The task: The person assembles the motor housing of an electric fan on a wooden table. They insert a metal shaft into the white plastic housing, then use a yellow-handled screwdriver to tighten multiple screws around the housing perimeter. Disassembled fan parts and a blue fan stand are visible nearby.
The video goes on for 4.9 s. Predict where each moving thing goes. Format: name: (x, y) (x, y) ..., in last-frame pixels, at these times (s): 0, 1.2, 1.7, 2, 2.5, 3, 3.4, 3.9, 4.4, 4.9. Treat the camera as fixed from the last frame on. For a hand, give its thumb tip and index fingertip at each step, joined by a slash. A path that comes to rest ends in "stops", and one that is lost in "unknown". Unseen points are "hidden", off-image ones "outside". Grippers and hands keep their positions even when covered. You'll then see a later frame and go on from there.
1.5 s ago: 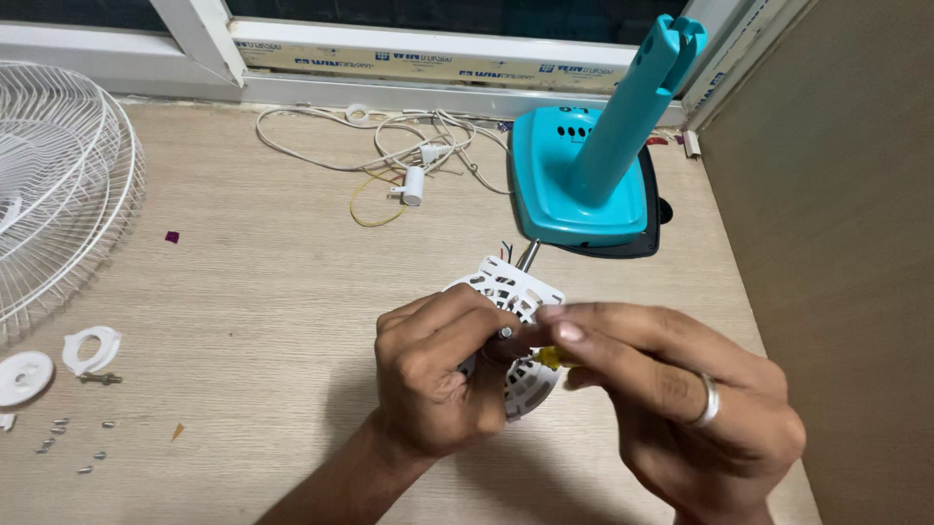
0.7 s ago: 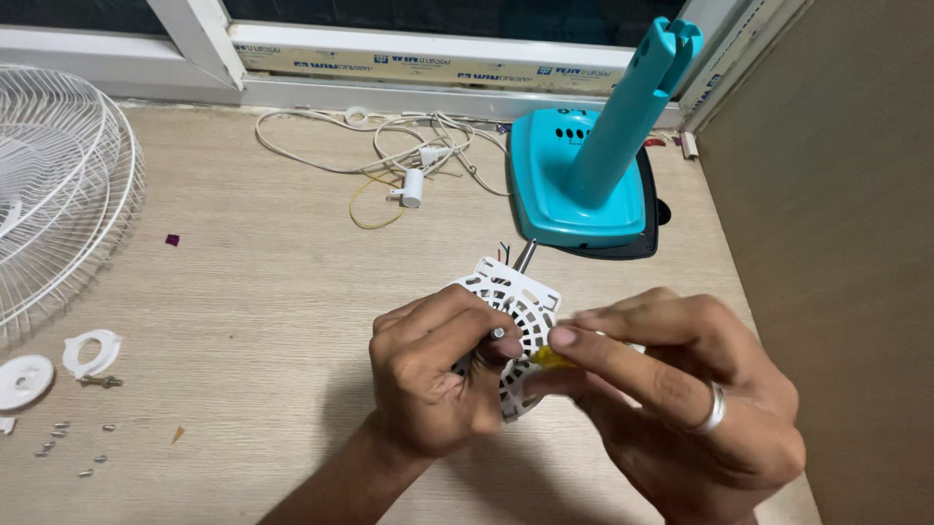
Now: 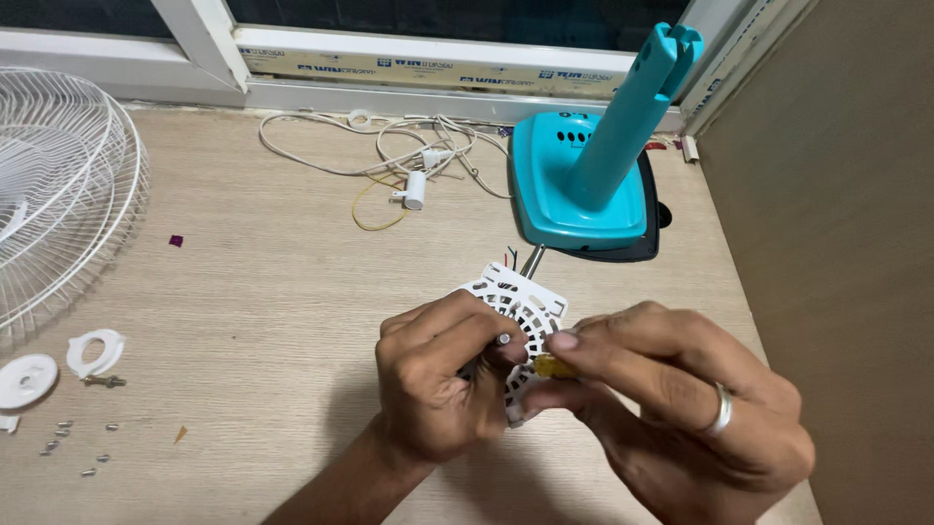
yellow-handled screwdriver: (552, 366) (547, 366) (573, 340) (589, 326) (578, 330) (568, 343) (570, 345) (580, 330) (580, 355) (593, 353)
left hand: (493, 348)/(510, 340) (503, 345)/(520, 337) (513, 327)/(515, 333) (518, 330)/(526, 329) (502, 330)/(523, 324) (518, 349)/(528, 342) (496, 344)/(522, 337) (497, 350)/(521, 337) (519, 351)/(527, 347) (490, 364)/(516, 351)
right hand: (535, 371)/(562, 327) (555, 353)/(555, 325) (571, 333)/(593, 297) (569, 343)/(601, 277) (568, 331)/(578, 290) (534, 357)/(588, 296) (561, 342)/(570, 296) (542, 347)/(579, 263) (557, 354)/(587, 312) (588, 350)/(597, 293)

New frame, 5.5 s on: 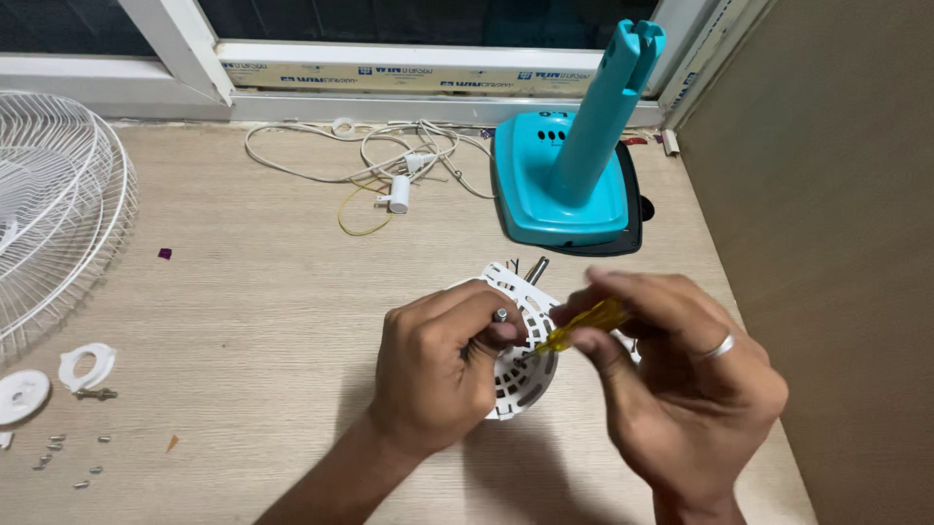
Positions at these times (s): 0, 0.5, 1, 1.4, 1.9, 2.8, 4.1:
yellow-handled screwdriver: (575, 327) (613, 340) (552, 373) (378, 453) (298, 454) (188, 451) (395, 474)
small silver screw: (102, 437) (102, 437) (102, 437) (102, 437) (102, 437) (102, 437) (347, 406)
left hand: (488, 325)/(509, 332) (415, 336)/(461, 284) (311, 337)/(416, 322) (316, 377)/(337, 405) (200, 448)/(233, 465) (80, 441)/(34, 435) (340, 423)/(328, 393)
right hand: (568, 317)/(602, 261) (634, 299)/(656, 244) (544, 333)/(538, 285) (340, 484)/(330, 415) (251, 487)/(270, 450) (152, 488)/(154, 468) (362, 488)/(361, 443)

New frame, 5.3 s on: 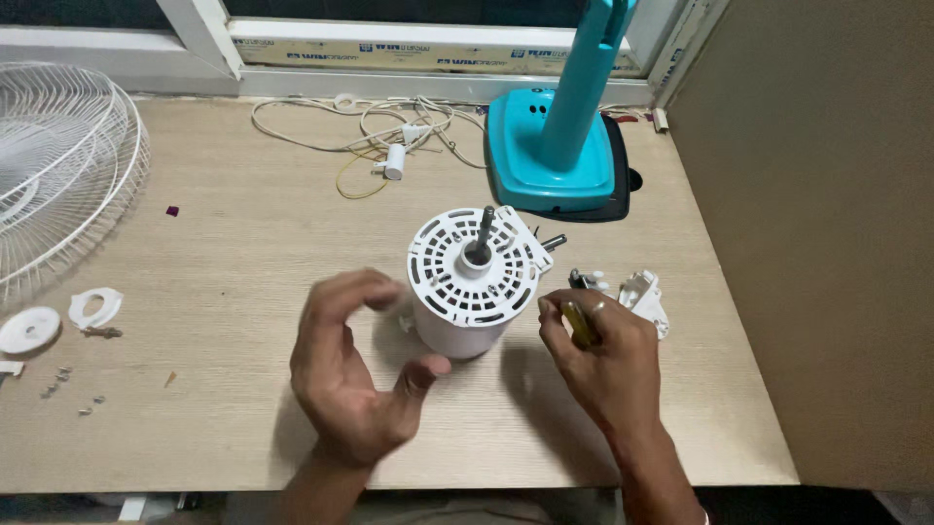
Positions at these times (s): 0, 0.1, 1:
white fan motor housing with metal shaft: (471, 271) (471, 271) (441, 313)
left hand: (448, 355)/(392, 279) (460, 348)/(371, 225) (461, 398)/(423, 280)
right hand: (548, 313)/(550, 301) (556, 309)/(558, 301) (551, 346)/(556, 332)

